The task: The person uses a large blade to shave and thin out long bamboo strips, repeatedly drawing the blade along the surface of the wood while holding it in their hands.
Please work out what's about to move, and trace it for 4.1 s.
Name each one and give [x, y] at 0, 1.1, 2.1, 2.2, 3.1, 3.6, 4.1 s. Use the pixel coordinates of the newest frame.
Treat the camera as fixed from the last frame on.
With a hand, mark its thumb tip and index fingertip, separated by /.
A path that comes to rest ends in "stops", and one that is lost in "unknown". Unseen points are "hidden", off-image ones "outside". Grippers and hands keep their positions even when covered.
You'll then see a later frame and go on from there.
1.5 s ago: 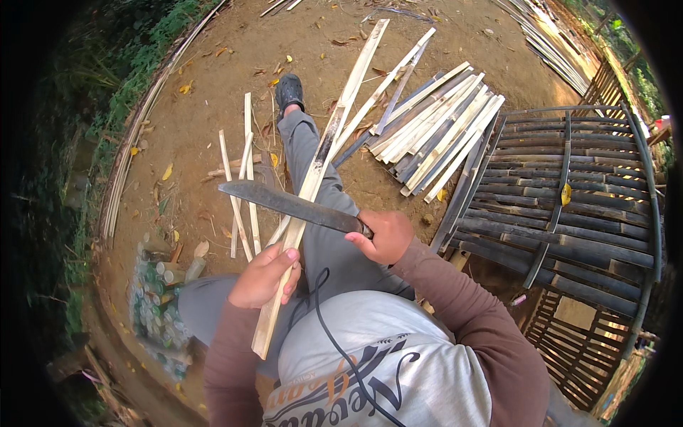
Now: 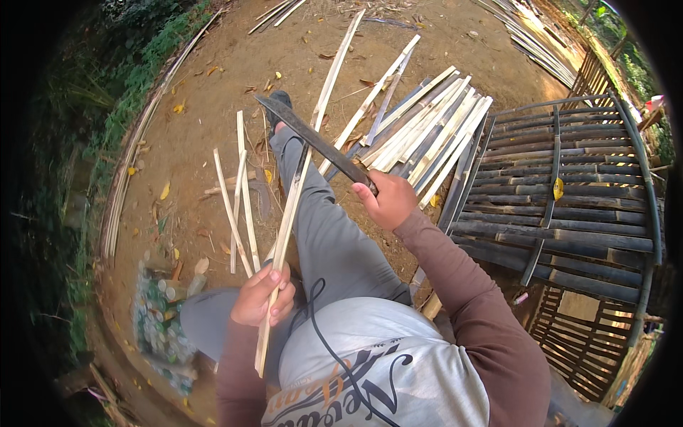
machete with wooden handle: [323, 146] [318, 159] [331, 152] [317, 181] [384, 98] [309, 241] [350, 235]
bamboo strip with dark blotch: [298, 184] [315, 193] [320, 197] [319, 197] [320, 192] [297, 244] [327, 270]
left hand: [275, 269]/[281, 288] [285, 302]/[290, 306] [288, 305]/[291, 311] [287, 301]/[290, 306] [251, 319]/[243, 322] [243, 363]/[234, 366] [254, 372]/[243, 373]
right hand: [349, 189]/[371, 190] [356, 196]/[371, 195] [370, 175]/[385, 176] [361, 193]/[379, 191] [401, 135]/[420, 149] [342, 254]/[361, 249] [377, 245]/[395, 247]

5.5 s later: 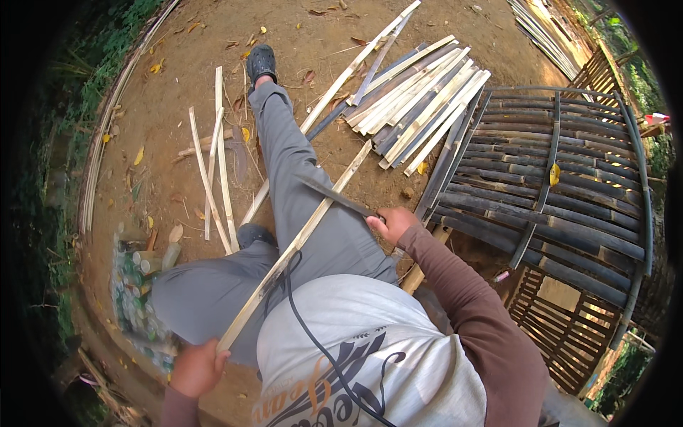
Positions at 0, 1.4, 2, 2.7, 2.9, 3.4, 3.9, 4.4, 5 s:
machete with wooden handle: [341, 199] [351, 183] [358, 178] [369, 171] [368, 171] [365, 183] [372, 166] [363, 172] [427, 127]
bamboo strip with dark blotch: [302, 236] [302, 234] [297, 243] [299, 242] [298, 242] [297, 243] [296, 242] [300, 252] [330, 267]
left hand: [227, 354]/[216, 353] [220, 357]/[209, 354] [216, 353]/[205, 353] [211, 348]/[200, 349] [211, 349]/[200, 349] [212, 348]/[201, 348] [211, 345]/[200, 344] [215, 350]/[204, 351] [232, 352]/[220, 353]
right hand: [370, 218]/[382, 219] [376, 197]/[387, 201] [388, 189]/[401, 190] [400, 194]/[407, 188] [402, 192]/[410, 185] [404, 196]/[411, 193] [388, 195]/[395, 196] [391, 193]/[402, 187] [433, 155]/[440, 170]

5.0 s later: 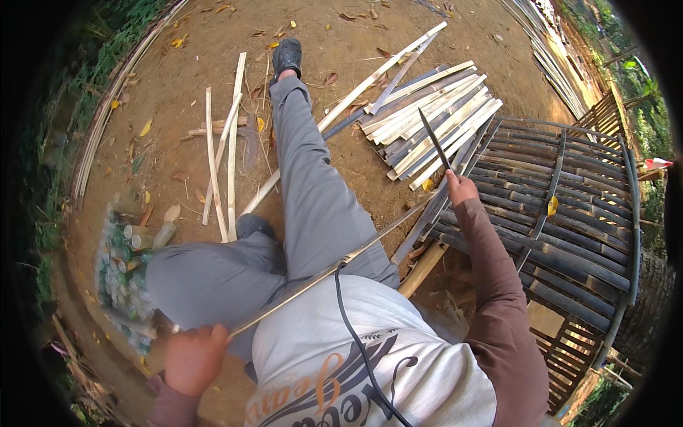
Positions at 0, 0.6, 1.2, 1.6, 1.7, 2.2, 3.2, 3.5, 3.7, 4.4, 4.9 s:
machete with wooden handle: [437, 144] [280, 132] outside outside outside [307, 56] [313, 65] [349, 39] [342, 47] [430, 96] [400, 100]
bamboo strip with dark blotch: [336, 267] [270, 190] [220, 26] outside outside [212, 72] [274, 104] [291, 101] [290, 118] [312, 196] [290, 173]
left hand: [226, 345]/[215, 345] [154, 259]/[146, 260] [87, 157]/[56, 126] [243, 109]/[239, 90] [248, 110]/[248, 95] [202, 185]/[203, 174] [221, 253]/[215, 248] [224, 267]/[218, 261] [228, 279]/[223, 274] [238, 307]/[234, 306] [204, 302]/[201, 298]
right hand: [440, 171]/[444, 186] [335, 188]/[340, 161] [295, 67]/[313, 57] outside outside [321, 110]/[326, 125] [342, 104]/[369, 111] [365, 79]/[389, 91] [383, 73]/[403, 86] [434, 102]/[420, 120] [416, 125]/[401, 155]

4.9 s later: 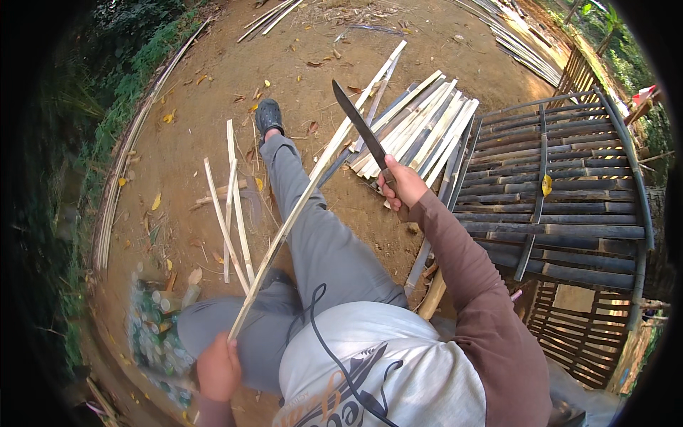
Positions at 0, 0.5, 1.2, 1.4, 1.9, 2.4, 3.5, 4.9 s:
machete with wooden handle: [368, 137] [393, 112] [379, 64] [410, 39] outside outside [377, 108] [347, 207]
bamboo strip with dark blotch: [289, 223] [274, 204] [265, 143] [285, 77] outside outside [349, 131] [278, 284]
left hand: [232, 343]/[229, 341] [203, 331]/[199, 322] [196, 284]/[185, 267] [198, 237]/[183, 221] [237, 113]/[212, 105] [253, 51]/outside [300, 41]/[301, 10] [214, 359]/[203, 357]
right hand: [388, 155]/[383, 185] [405, 132]/[393, 167] [331, 96]/[341, 103] [338, 41]/[354, 51] outside outside [409, 158]/[403, 129] [364, 248]/[359, 236]

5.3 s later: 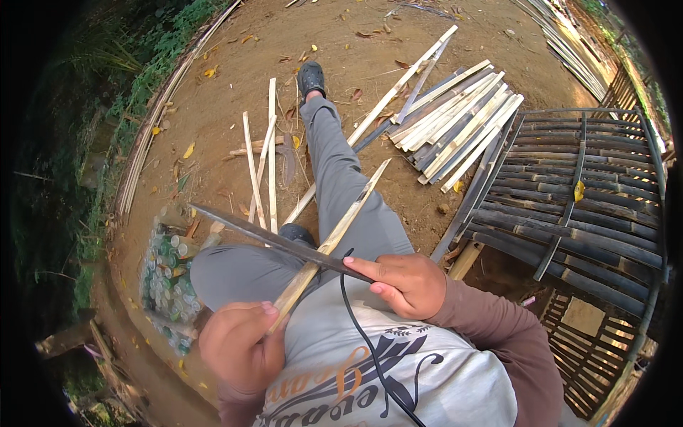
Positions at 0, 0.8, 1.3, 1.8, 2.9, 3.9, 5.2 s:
machete with wooden handle: [304, 252] [350, 189] [385, 176] [368, 167] [385, 175] [399, 118] [353, 88]
bamboo strip with dark blotch: [331, 243] [324, 200] [335, 175] [313, 154] [311, 147] [337, 90] [356, 81]
left hand: [275, 313]/[268, 309] [227, 262]/[215, 251] [201, 227]/[190, 215] [205, 181]/[197, 166] [164, 154]/[160, 139] [237, 35]/[223, 17] [305, 47]/[285, 32]
right hand: [374, 279]/[351, 252] [390, 222]/[384, 201] [396, 202]/[391, 188] [392, 197]/[387, 185] [395, 194]/[393, 185] [414, 134]/[400, 128] [377, 140]/[375, 105]

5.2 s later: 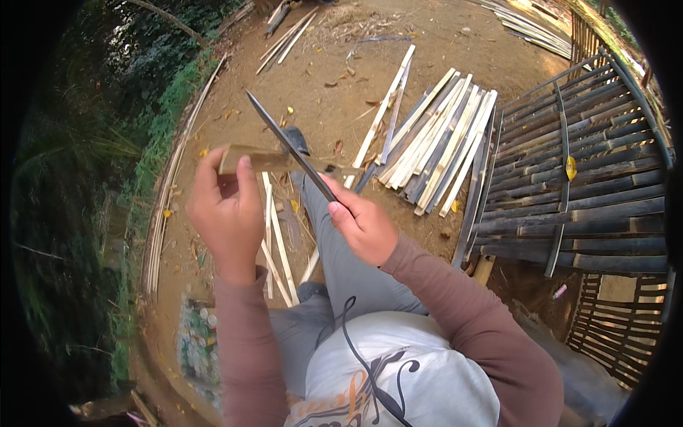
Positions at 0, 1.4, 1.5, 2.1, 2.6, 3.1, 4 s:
machete with wooden handle: [304, 163] [304, 160] [299, 157] [323, 181] [311, 184] [291, 181] [345, 186]
bamboo strip with dark blotch: [296, 163] [301, 157] [304, 157] [268, 175] [268, 175] [273, 178] [266, 173]
left hand: [245, 151]/[228, 140] [242, 143]/[228, 135] [245, 150]/[232, 142] [178, 189]/[172, 185] [178, 192]/[173, 186] [186, 198]/[181, 190] [173, 184]/[168, 180]
right hand: [337, 203]/[328, 171] [326, 201]/[321, 171] [324, 207]/[317, 176] [331, 208]/[326, 189] [327, 211]/[321, 193] [316, 209]/[308, 187] [352, 198]/[350, 186]

